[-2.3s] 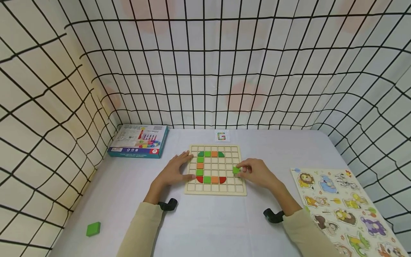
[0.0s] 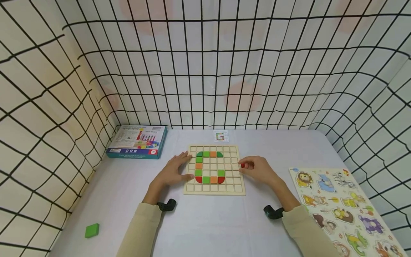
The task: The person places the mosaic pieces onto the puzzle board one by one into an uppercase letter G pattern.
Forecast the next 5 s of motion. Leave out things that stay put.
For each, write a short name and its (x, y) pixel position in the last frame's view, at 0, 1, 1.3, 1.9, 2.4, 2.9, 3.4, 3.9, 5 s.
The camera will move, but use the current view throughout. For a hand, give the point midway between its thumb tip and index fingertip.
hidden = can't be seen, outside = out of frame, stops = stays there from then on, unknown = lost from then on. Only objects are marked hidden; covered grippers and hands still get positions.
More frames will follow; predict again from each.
red quarter-circle mosaic piece: (243, 165) (245, 166) (245, 167) (245, 167) (240, 164) (227, 164) (222, 164) stops
right hand: (242, 167) (248, 167) (249, 168) (248, 169) (242, 166) (228, 165) (223, 166) (222, 166) (243, 164)

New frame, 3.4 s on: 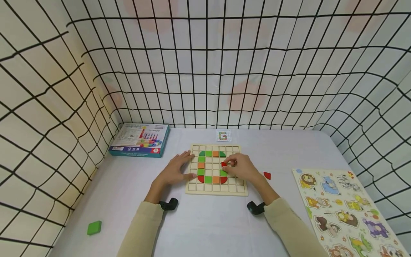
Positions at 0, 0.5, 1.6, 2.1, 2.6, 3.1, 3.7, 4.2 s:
red quarter-circle mosaic piece: (267, 175) (267, 175) (267, 175) (267, 175) (266, 173) (265, 173) (261, 167) (244, 162)
right hand: (226, 166) (225, 166) (246, 164) (267, 169) (267, 174) (268, 174) (265, 168) (248, 163)

